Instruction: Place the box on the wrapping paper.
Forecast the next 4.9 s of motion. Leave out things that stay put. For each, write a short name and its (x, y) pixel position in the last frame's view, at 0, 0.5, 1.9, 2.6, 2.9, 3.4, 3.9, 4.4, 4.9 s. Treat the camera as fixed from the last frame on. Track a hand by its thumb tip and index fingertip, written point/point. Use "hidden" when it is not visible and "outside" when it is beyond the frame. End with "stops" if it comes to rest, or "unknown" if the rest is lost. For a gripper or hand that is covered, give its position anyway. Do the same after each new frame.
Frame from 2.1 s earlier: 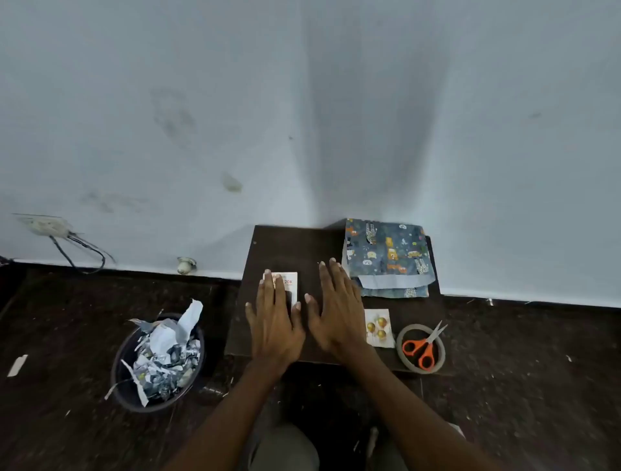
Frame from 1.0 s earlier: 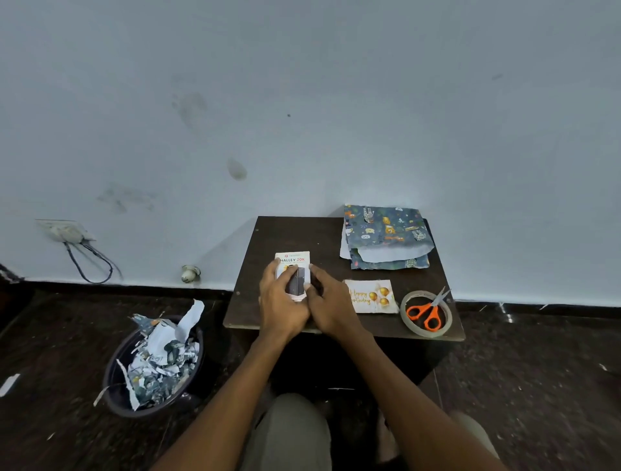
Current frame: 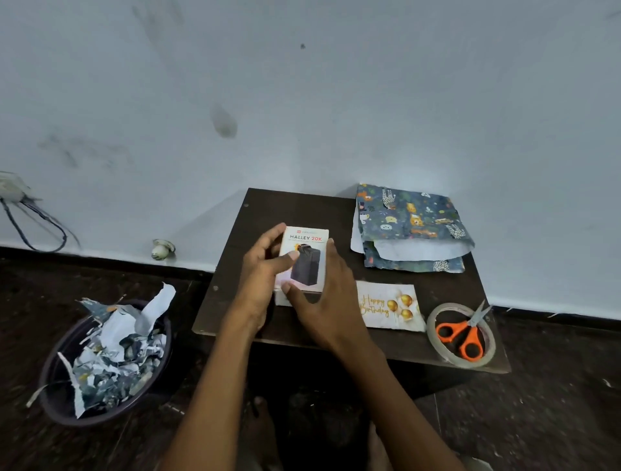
small white product box: (303, 262) (302, 260) (315, 257) (311, 270) (311, 270) (317, 254) (380, 260) (382, 288) (381, 288)
animal-print wrapping paper sheet: (410, 226) (410, 226) (424, 179) (291, 192) (265, 193) (258, 204) (267, 206) (284, 212) (287, 192)
left hand: (300, 257)/(288, 226) (313, 253)/(286, 215) (327, 243)/(296, 212) (291, 216)/(285, 203) (262, 219)/(268, 214) (258, 222)/(262, 218) (267, 222)/(269, 214) (274, 229)/(278, 210) (272, 202)/(282, 196)
right hand: (288, 283)/(326, 237) (388, 237)/(409, 208) (445, 201)/(467, 194) (333, 220)/(343, 211) (351, 228)/(355, 228) (290, 280)/(316, 230) (400, 301)/(400, 236) (410, 313)/(385, 252) (307, 242)/(314, 207)

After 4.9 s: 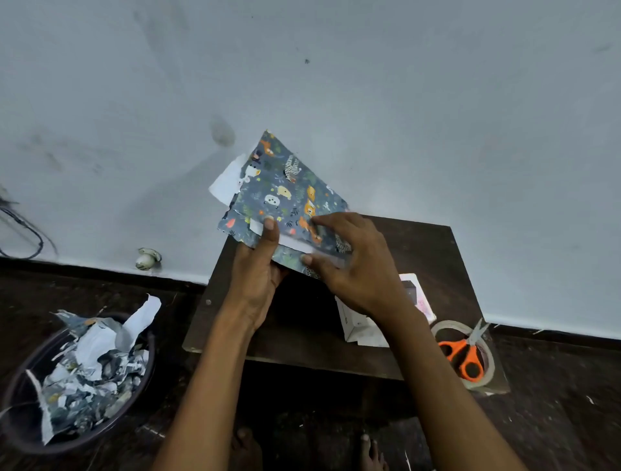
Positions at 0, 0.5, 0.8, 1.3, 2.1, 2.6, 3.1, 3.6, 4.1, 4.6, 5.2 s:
small white product box: (390, 306) (390, 306) (390, 306) (390, 306) (390, 306) (390, 306) (376, 302) (447, 268) (363, 234) (274, 283) (256, 298)
animal-print wrapping paper sheet: (284, 204) (285, 195) (298, 220) (305, 224) (316, 240) (321, 245) (321, 243) (278, 247) (261, 284) (242, 312) (238, 318)
left hand: (272, 214)/(280, 208) (219, 198)/(241, 215) (225, 234)/(222, 221) (185, 250)/(190, 232) (174, 224)/(189, 223) (279, 301)/(303, 248) (262, 272)/(289, 262) (203, 268)/(226, 248) (138, 315)/(151, 292) (125, 316)/(113, 291) (128, 319)/(117, 293)
right hand: (306, 256)/(314, 220) (369, 204)/(364, 202) (388, 210)/(389, 203) (404, 227)/(402, 225) (453, 283)/(437, 256) (424, 320)/(403, 296) (398, 334)/(383, 263) (459, 310)/(464, 246) (370, 244)/(386, 234) (308, 249)/(301, 279) (237, 309)/(276, 253)

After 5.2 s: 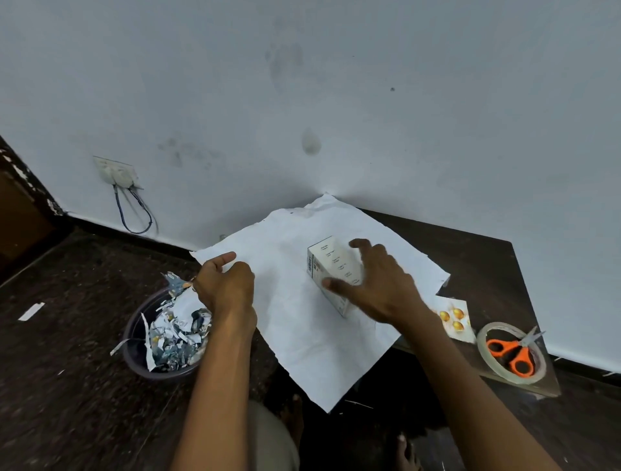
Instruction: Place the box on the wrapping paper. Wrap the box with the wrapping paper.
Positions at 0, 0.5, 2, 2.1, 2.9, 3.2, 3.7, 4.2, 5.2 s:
small white product box: (336, 272) (325, 258) (385, 262) (385, 262) (385, 262) (385, 262) (388, 260) stops
animal-print wrapping paper sheet: (315, 289) (318, 289) (379, 277) (383, 278) (390, 279) (390, 280) (390, 279) (390, 279) (394, 281)
left hand: (240, 275)/(233, 256) (239, 274)/(240, 249) (296, 229)/(306, 216) (306, 227)/(315, 216) (308, 253)/(288, 225) (349, 271)/(344, 237) (366, 295)/(368, 242) (364, 287)/(367, 236) (304, 255)/(298, 242)
right hand: (323, 277)/(352, 241) (332, 257)/(331, 258) (480, 262)/(487, 275) (484, 268)/(486, 278) (473, 274)/(480, 283) (483, 293)/(490, 279) (384, 288)/(405, 244) (384, 279)/(404, 248) (376, 287)/(419, 235)

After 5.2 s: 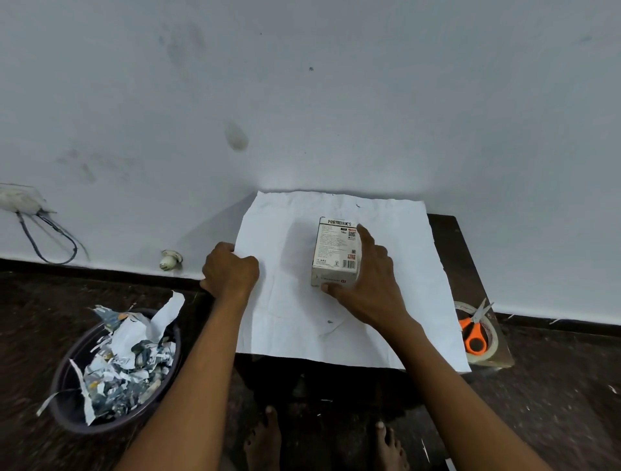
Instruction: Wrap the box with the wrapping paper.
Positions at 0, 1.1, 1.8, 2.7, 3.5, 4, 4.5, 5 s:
left hand: (245, 263)/(237, 249) (240, 267)/(238, 266) (243, 265)/(237, 265) (235, 278)/(226, 272) (255, 258)/(231, 270) (254, 263)/(237, 267) (256, 263)/(240, 272) (257, 260)/(238, 265)
right hand: (324, 287)/(362, 224) (309, 264)/(342, 226) (317, 265)/(349, 225) (326, 263)/(352, 221) (319, 267)/(356, 229) (314, 271)/(355, 233) (313, 274)/(354, 235) (316, 278)/(357, 233)

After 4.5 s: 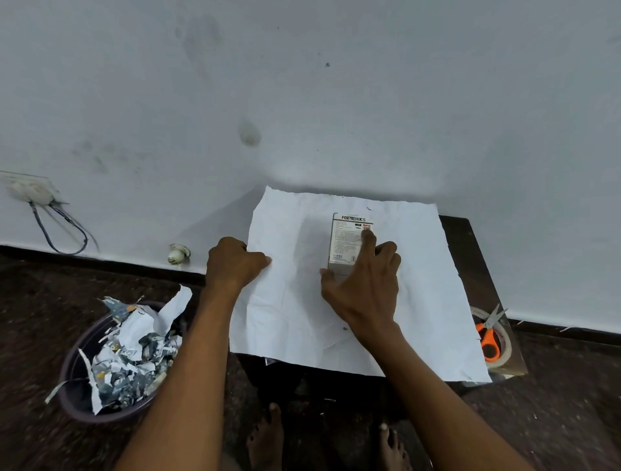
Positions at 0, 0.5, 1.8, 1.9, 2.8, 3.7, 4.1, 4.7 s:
animal-print wrapping paper sheet: (352, 280) (352, 281) (372, 283) (377, 283) (393, 282) (386, 282) stops
left hand: (266, 260)/(249, 269) (267, 257)/(248, 262) (323, 221)/(331, 213) (337, 220)/(344, 207) (384, 242)/(383, 229) (384, 240)/(379, 236) (379, 254)/(376, 232) (388, 259)/(374, 226)
right hand: (324, 273)/(366, 235) (326, 277)/(369, 233) (325, 274)/(365, 236) (327, 274)/(365, 232) (339, 268)/(351, 245) (375, 283)/(363, 253) (388, 282)/(385, 249) (432, 277)/(450, 265)

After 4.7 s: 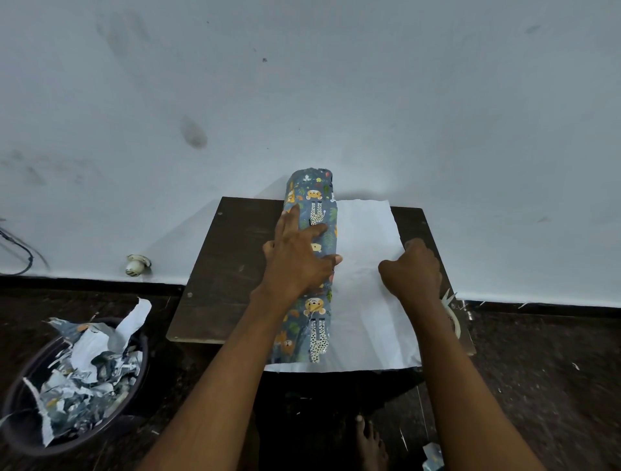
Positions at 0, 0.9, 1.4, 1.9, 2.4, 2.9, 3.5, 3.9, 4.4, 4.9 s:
animal-print wrapping paper sheet: (339, 278) (339, 278) (328, 280) (320, 279) (323, 281) stops
left hand: (340, 255)/(326, 223) (298, 237)/(308, 216) (310, 220)/(285, 209) (252, 215)/(252, 219) (259, 212)/(268, 220) (278, 205)/(298, 218) (298, 232)/(289, 204) (300, 240)/(290, 210) stops
right hand: (386, 269)/(403, 255) (339, 265)/(322, 248) (306, 287)/(322, 233) (297, 285)/(319, 215) (295, 288)/(314, 219) (279, 289)/(309, 218) (285, 286)/(309, 218) (329, 264)/(323, 214) (291, 177)/(304, 177) (291, 188)/(301, 190)

